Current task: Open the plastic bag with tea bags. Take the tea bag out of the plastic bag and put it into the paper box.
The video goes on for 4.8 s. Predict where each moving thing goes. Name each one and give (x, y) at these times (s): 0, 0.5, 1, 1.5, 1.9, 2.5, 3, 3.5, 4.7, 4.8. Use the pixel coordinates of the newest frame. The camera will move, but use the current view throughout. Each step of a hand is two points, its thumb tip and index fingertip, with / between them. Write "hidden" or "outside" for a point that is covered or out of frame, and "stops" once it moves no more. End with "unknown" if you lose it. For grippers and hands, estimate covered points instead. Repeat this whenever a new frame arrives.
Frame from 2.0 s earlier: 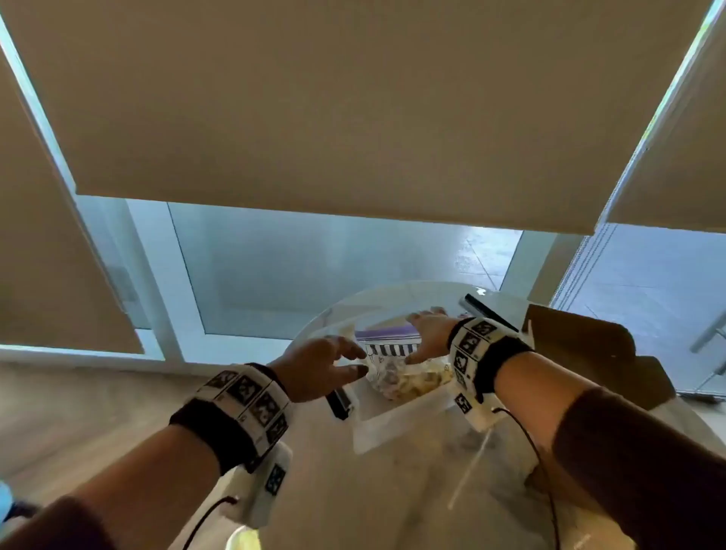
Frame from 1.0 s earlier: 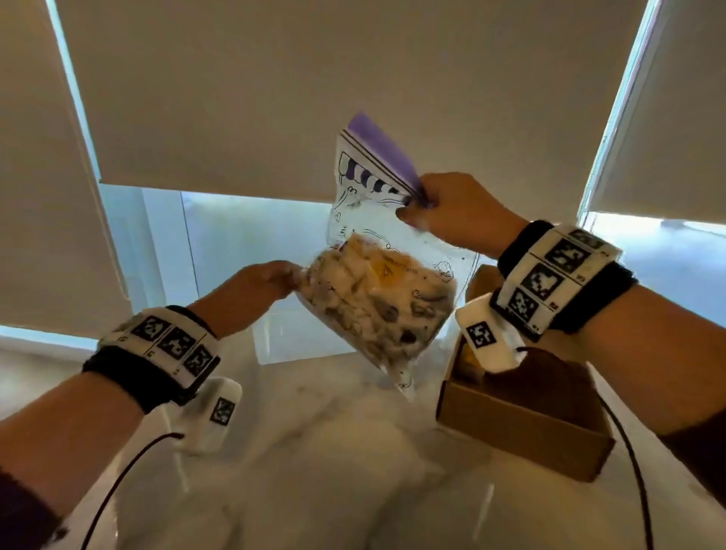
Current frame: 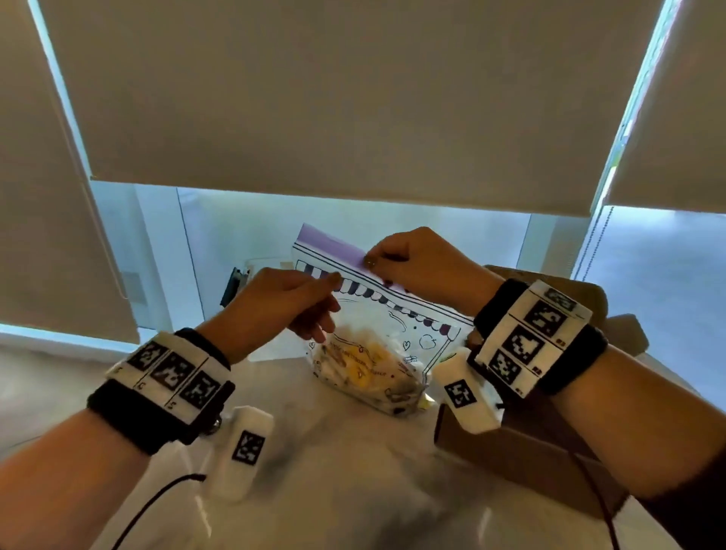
clear zip bag with purple seal: (372, 335) (340, 354) (367, 365) (362, 416) (375, 433) (375, 445) (371, 414) (348, 379) (366, 396) (365, 394)
left hand: (338, 274)/(338, 307) (340, 269)/(350, 286) (348, 281)/(364, 283) (337, 331)/(349, 347) (393, 343)/(397, 368) (401, 358)/(406, 375) (375, 415)/(356, 466) (325, 343)/(341, 349) (308, 368)/(325, 314) (310, 383)/(332, 317)
right hand: (360, 256)/(363, 268) (339, 286)/(369, 289) (360, 275)/(367, 287) (368, 285)/(374, 305) (398, 335)/(399, 336) (430, 370)/(443, 367) (460, 283)/(464, 292) (372, 367)/(380, 347) (508, 449)/(500, 439) (495, 425)/(485, 417)

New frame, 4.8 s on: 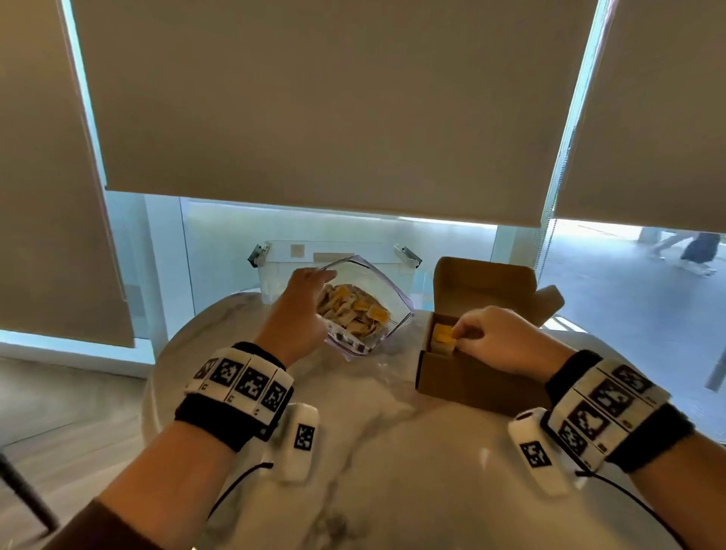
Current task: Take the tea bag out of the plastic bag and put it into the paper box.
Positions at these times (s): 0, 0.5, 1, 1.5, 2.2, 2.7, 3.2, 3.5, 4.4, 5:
clear zip bag with purple seal: (361, 305) (337, 313) (330, 314) (342, 295) (358, 294) stops
bunch of yellow-tagged tea bags: hidden hidden hidden (352, 290) (367, 245) (381, 294) (362, 294) (364, 295) (333, 297) (381, 295)
tea bag with yellow tag: hidden hidden hidden hidden hidden hidden hidden hidden (360, 447) (441, 275)
left hand: (319, 317)/(335, 270) (332, 326)/(335, 262) (320, 325)/(336, 257) (322, 309)/(327, 252) (336, 240)/(381, 257) (394, 286)/(396, 276) (377, 286)/(383, 282) (371, 287)/(378, 283) (344, 295)/(346, 284) (407, 285)/(402, 281)
right hand: (451, 340)/(444, 340) (339, 315)/(336, 305) (340, 305)/(339, 309) (357, 288)/(358, 285) (373, 231)/(373, 225) (380, 299)/(383, 279) (407, 276)/(403, 277) (400, 288)/(400, 289) (368, 441)/(354, 431) (451, 263)/(438, 255)

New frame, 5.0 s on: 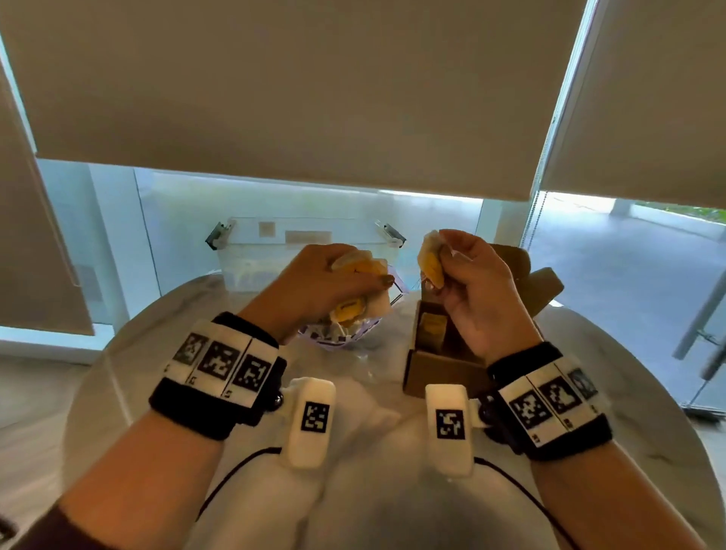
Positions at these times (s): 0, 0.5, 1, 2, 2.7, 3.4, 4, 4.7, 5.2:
bunch of yellow-tagged tea bags: (358, 289) (385, 322) (392, 376) (384, 379) (390, 346) (359, 283) (359, 292) (354, 289) (350, 299)
tea bag with yellow tag: (431, 261) (438, 260) (475, 262) (424, 343) (422, 341) stops
tea bag with yellow tag: hidden hidden hidden hidden hidden (403, 263) (396, 266) (395, 286) (458, 229)
left hand: (390, 276)/(384, 271) (407, 318)/(415, 311) (416, 385)/(440, 353) (411, 388)/(431, 368) (417, 345)/(435, 319) (380, 267)/(385, 250) (374, 263)/(378, 276) (370, 263)/(377, 266) (367, 280)/(375, 279)
right hand: (443, 247)/(427, 237) (442, 264)/(442, 245) (478, 262)/(475, 232) (424, 342)/(431, 336) (417, 300)/(438, 296) (407, 270)/(408, 256) (401, 268)/(396, 259) (376, 268)/(385, 274) (453, 218)/(459, 222)

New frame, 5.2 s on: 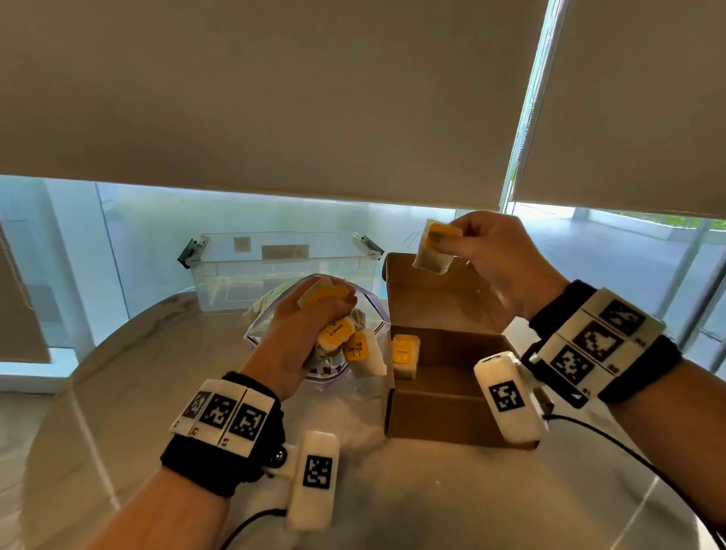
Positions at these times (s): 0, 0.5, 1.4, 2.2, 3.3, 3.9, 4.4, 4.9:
bunch of yellow-tagged tea bags: (332, 318) (356, 397) (351, 360) (318, 312) (351, 377) (353, 377) stops
tea bag with yellow tag: (436, 246) (417, 344) (403, 359) (397, 372) (397, 372) hidden hidden hidden
tea bag with yellow tag: (363, 353) (361, 444) (372, 400) (377, 305) (395, 343) (400, 376) (406, 377) (410, 369)
left hand: (349, 298)/(356, 296) (388, 399)/(418, 376) (381, 353)/(402, 326) (331, 279)/(336, 254) (379, 367)/(390, 359) (384, 371)/(387, 360) (385, 368)/(391, 361) (386, 369)/(401, 359)
right hand: (430, 234)/(436, 237) (412, 334)/(411, 327) (396, 348)/(409, 337) (388, 298)/(381, 294) (403, 342)/(398, 335) (402, 374)/(398, 368) (395, 378)/(403, 370) (416, 367)/(412, 357)

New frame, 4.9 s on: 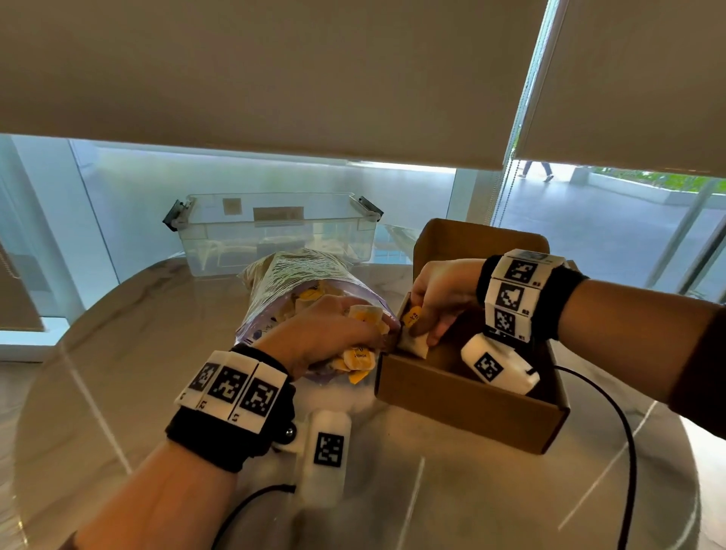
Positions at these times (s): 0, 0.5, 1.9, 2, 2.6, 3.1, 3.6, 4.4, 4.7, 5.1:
bunch of yellow-tagged tea bags: (360, 344) (342, 282) (326, 273) (326, 274) (336, 286) (339, 301) (344, 304) (329, 289) stops
tea bag with yellow tag: hidden hidden (402, 267) (402, 269) (424, 264) (419, 255) (403, 246) (359, 230) (358, 221) (357, 215)
left hand: (390, 333)/(406, 322) (360, 252)/(369, 226) (353, 245)/(350, 251) (348, 248)/(345, 240) (363, 247)/(356, 271) (380, 284)/(363, 288) (360, 250)/(385, 238) (342, 233)/(353, 248) (337, 230)/(365, 251) (345, 235)/(367, 249)
right hand: (419, 331)/(415, 320) (381, 263)/(369, 259) (385, 244)/(389, 250) (384, 240)/(383, 246) (427, 226)/(406, 207) (407, 199)/(372, 171) (391, 186)/(346, 149) (417, 243)/(381, 235) (386, 231)/(368, 225) (364, 207)/(361, 208)

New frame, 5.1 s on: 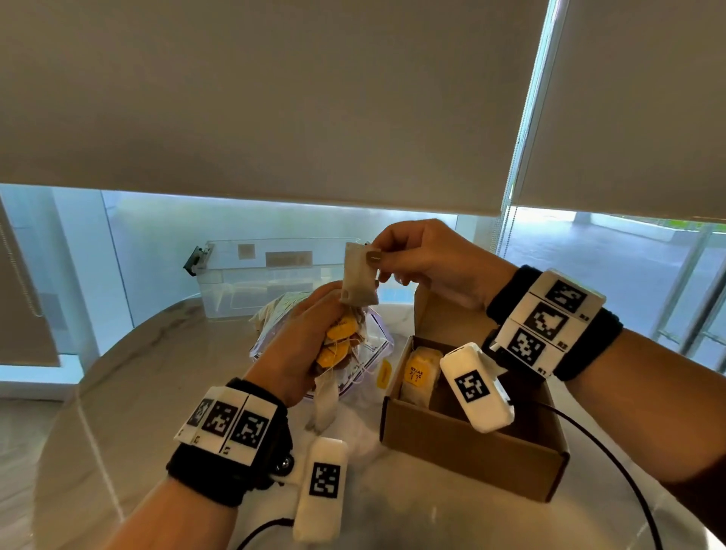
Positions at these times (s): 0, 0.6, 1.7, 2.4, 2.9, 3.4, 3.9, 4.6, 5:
bunch of yellow-tagged tea bags: (338, 338) (335, 336) (327, 329) (330, 408) (334, 423) (340, 423) (344, 395) (335, 283) (341, 271)
tea bag with yellow tag: (361, 274) (374, 281) (369, 279) (422, 323) (416, 388) (420, 392) (425, 406) hidden hidden
tea bag with yellow tag: hidden hidden hidden hidden hidden hidden hidden (339, 345) (367, 323)
left hand: (351, 285)/(371, 297) (357, 268)/(357, 278) (359, 262)/(357, 269) (401, 384)/(409, 384) (406, 411)/(413, 408) (410, 405)/(418, 403) (407, 365)/(416, 369) (322, 230)/(334, 265) (315, 220)/(333, 256)
right hand: (368, 260)/(366, 262) (380, 265)/(376, 266) (391, 282)/(387, 254) (415, 314)/(408, 308) (423, 387)/(417, 375) (422, 383)/(417, 372) (411, 340)/(416, 335) (351, 321)/(355, 323) (359, 315)/(354, 317)

